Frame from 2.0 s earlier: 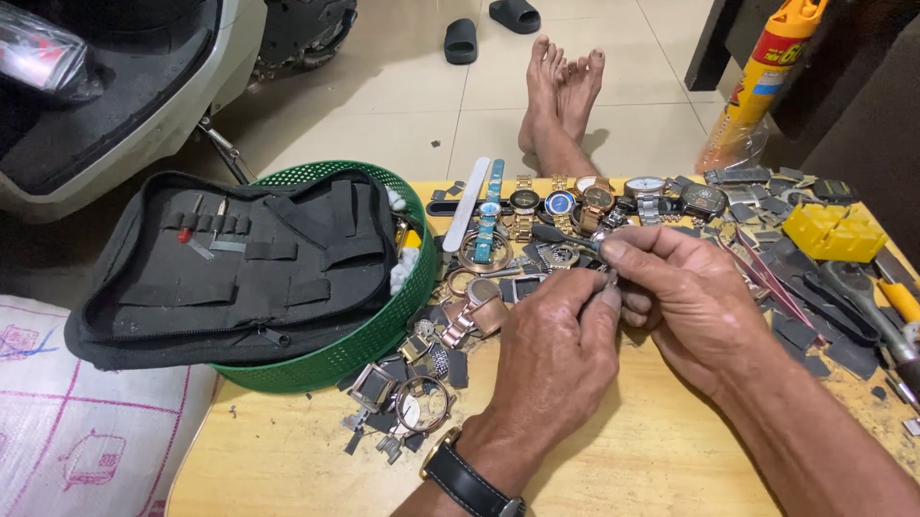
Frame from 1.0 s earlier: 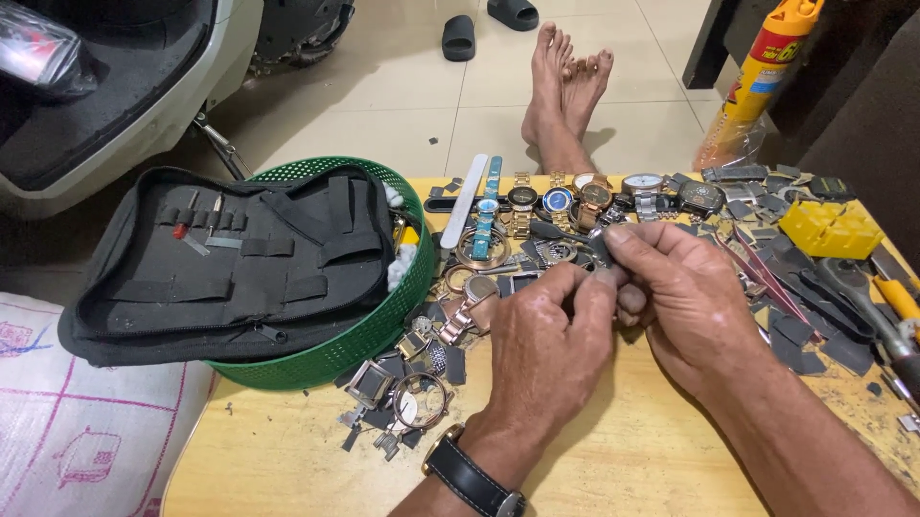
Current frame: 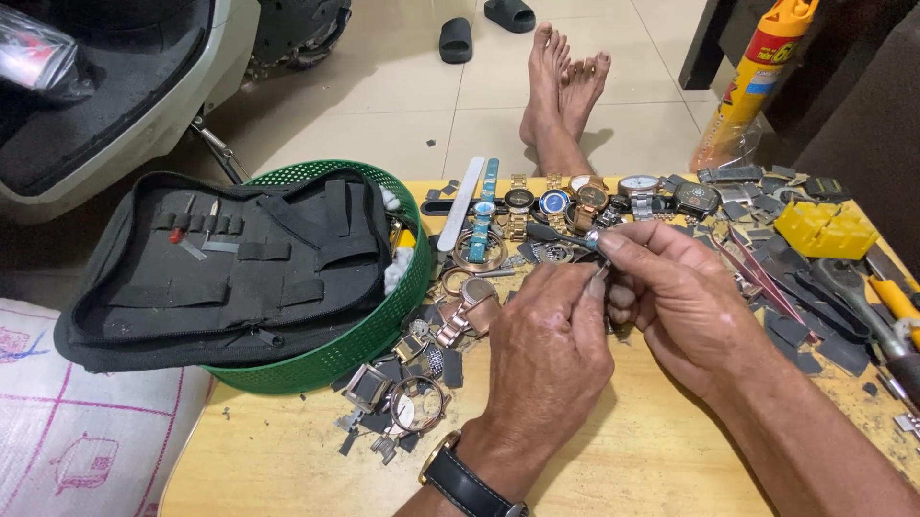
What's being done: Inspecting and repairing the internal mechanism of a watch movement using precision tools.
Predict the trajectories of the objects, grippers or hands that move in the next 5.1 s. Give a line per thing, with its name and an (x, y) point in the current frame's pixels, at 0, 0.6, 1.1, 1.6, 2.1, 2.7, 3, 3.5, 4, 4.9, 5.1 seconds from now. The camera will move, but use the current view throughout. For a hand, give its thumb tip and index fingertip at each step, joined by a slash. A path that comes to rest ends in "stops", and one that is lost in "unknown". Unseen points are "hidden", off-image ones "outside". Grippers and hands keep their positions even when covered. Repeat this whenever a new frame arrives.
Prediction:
silver round watch case: (601, 271) (594, 270) (602, 275) (595, 273) (590, 278) (595, 275) (587, 276) (596, 277) (577, 266) (588, 274) (577, 267)
small dark sandpaper piece: (602, 257) (594, 260) (602, 260) (597, 257) (591, 260) (599, 257) (593, 259) (594, 260) (587, 268) stops
left hand: (594, 290)/(608, 284) (587, 288)/(602, 289) (597, 292)/(615, 299) (593, 289)/(611, 288) (589, 292)/(607, 298) (590, 292)/(611, 294) (584, 289)/(599, 298) (590, 290)/(597, 313) (567, 279)/(585, 295) (584, 288)/(596, 308) (575, 280)/(589, 278)
right hand: (616, 244)/(606, 240) (611, 255)/(590, 242) (614, 244)/(606, 244) (611, 249)/(601, 243) (600, 252)/(596, 249) (608, 248)/(606, 241) (606, 249)/(605, 242) (602, 252)/(601, 244) (596, 266)/(594, 253) (595, 259)/(586, 245) (591, 265)/(586, 253)

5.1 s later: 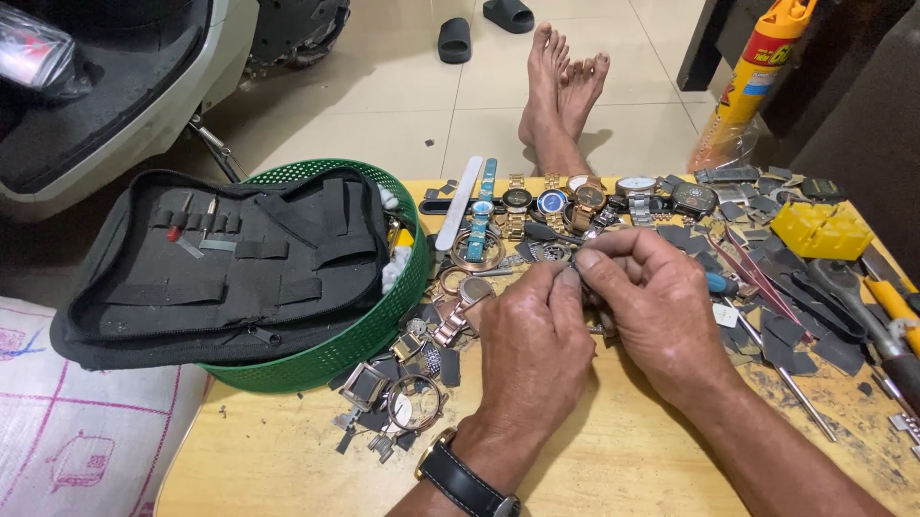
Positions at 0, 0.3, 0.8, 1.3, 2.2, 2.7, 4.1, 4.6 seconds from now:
silver round watch case: (574, 267) (581, 274) (584, 279) (597, 278) (593, 269) (591, 270) (602, 279) (592, 275)
small dark sandpaper piece: (578, 264) (582, 264) (586, 264) (600, 249) (598, 249) (600, 267) (595, 258) (586, 258)
left hand: (571, 279)/(585, 278) (581, 285)/(592, 314) (572, 293)/(588, 293) (575, 296)/(602, 279) (580, 283)/(592, 284) (588, 290)/(600, 280) (590, 295)/(607, 298) (581, 289)/(601, 294)
right hand: (587, 265)/(583, 253) (590, 263)/(589, 248) (593, 260)/(589, 247) (614, 234)/(607, 268) (612, 242)/(602, 247) (611, 258)/(602, 235) (607, 246)/(599, 257) (599, 256)/(588, 260)

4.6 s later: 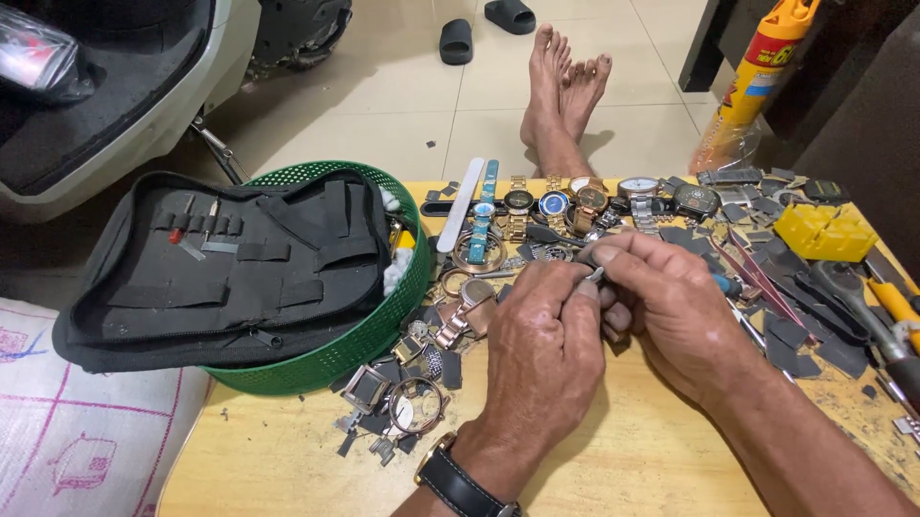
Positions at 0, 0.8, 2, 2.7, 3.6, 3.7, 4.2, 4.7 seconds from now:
silver round watch case: (595, 276) (595, 272) (596, 269) (580, 264) (590, 265) stops
small dark sandpaper piece: (589, 258) (595, 254) (600, 250) (587, 262) (591, 254) (590, 255) (597, 252) (620, 248)
right hand: (602, 256)/(591, 261) (606, 246)/(596, 265) (606, 243)/(595, 258) (597, 256)/(582, 263) (603, 253)/(586, 265) (601, 252)/(584, 265) (604, 249)/(589, 263) (642, 235)/(622, 247)

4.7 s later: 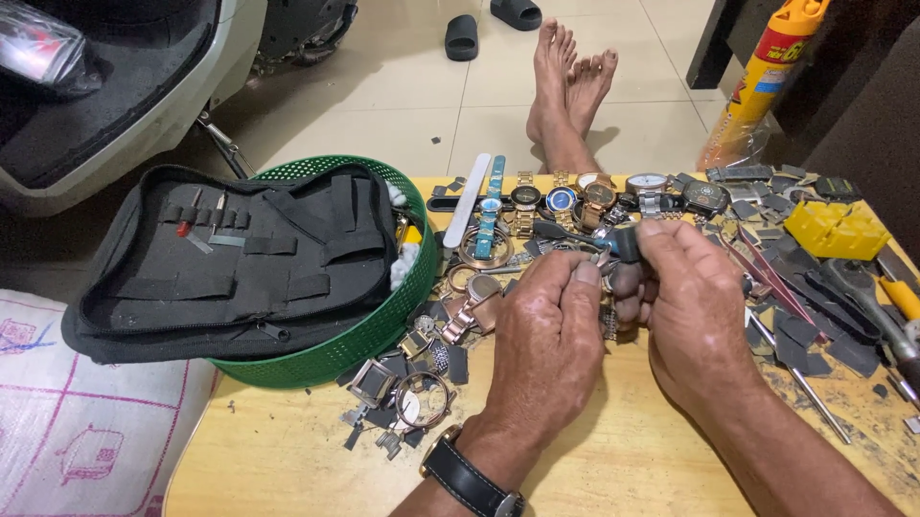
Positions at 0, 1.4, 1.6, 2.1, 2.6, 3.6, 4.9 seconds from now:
silver round watch case: (599, 261) (596, 275) (597, 275) (606, 279) (593, 275) (600, 271) (607, 270)
small dark sandpaper piece: (625, 244) (598, 255) (600, 255) (603, 259) (592, 258) (597, 250) (612, 241)
right hand: (647, 232)/(627, 244) (613, 248)/(597, 238) (612, 246)/(593, 231) (612, 252)/(603, 242) (600, 260)/(592, 250) (612, 244)/(595, 249) (627, 236)/(609, 248)

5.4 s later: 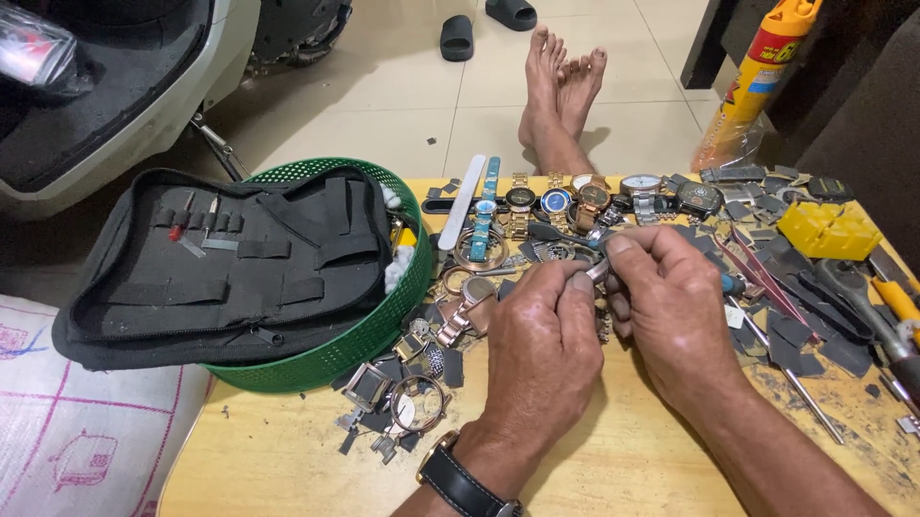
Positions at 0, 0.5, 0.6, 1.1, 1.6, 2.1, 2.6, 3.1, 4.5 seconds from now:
right hand: (614, 249)/(605, 247) (608, 245)/(607, 242) (608, 245)/(601, 235) (610, 239)/(601, 249) (608, 251)/(585, 236) (604, 254)/(586, 246) (612, 237)/(607, 254) (612, 241)/(604, 249) (606, 252)/(600, 249)

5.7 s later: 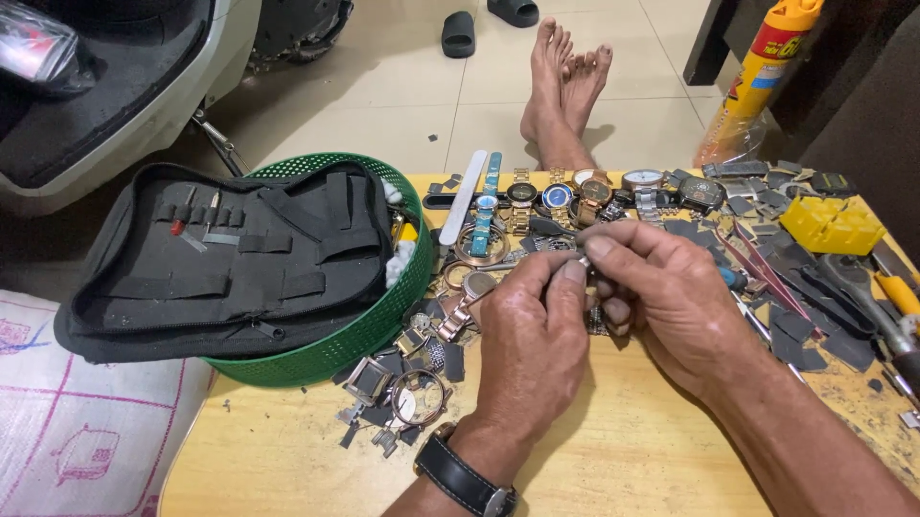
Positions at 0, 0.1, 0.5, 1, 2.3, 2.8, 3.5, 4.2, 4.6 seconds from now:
silver round watch case: (584, 263) (595, 259) (590, 256) (590, 254) (562, 254) (581, 265) (556, 257) (574, 272) (566, 266)
small dark sandpaper piece: (588, 254) (602, 242) (595, 248) (600, 241) (592, 263) (598, 244) (592, 258) (602, 270) (586, 276)
left hand: (577, 272)/(591, 266) (584, 273)/(597, 271) (593, 274)/(607, 285) (584, 262)/(606, 279) (556, 258)/(558, 256) (571, 269)/(563, 238) (554, 260)/(546, 238) (565, 264)/(565, 258) (556, 261)/(555, 257)
right hand: (600, 251)/(584, 240) (610, 232)/(602, 243) (605, 245)/(587, 237) (607, 232)/(600, 270) (600, 250)/(593, 270) (611, 236)/(593, 255) (605, 248)/(601, 263) (612, 255)/(602, 234) (601, 263)/(587, 235)

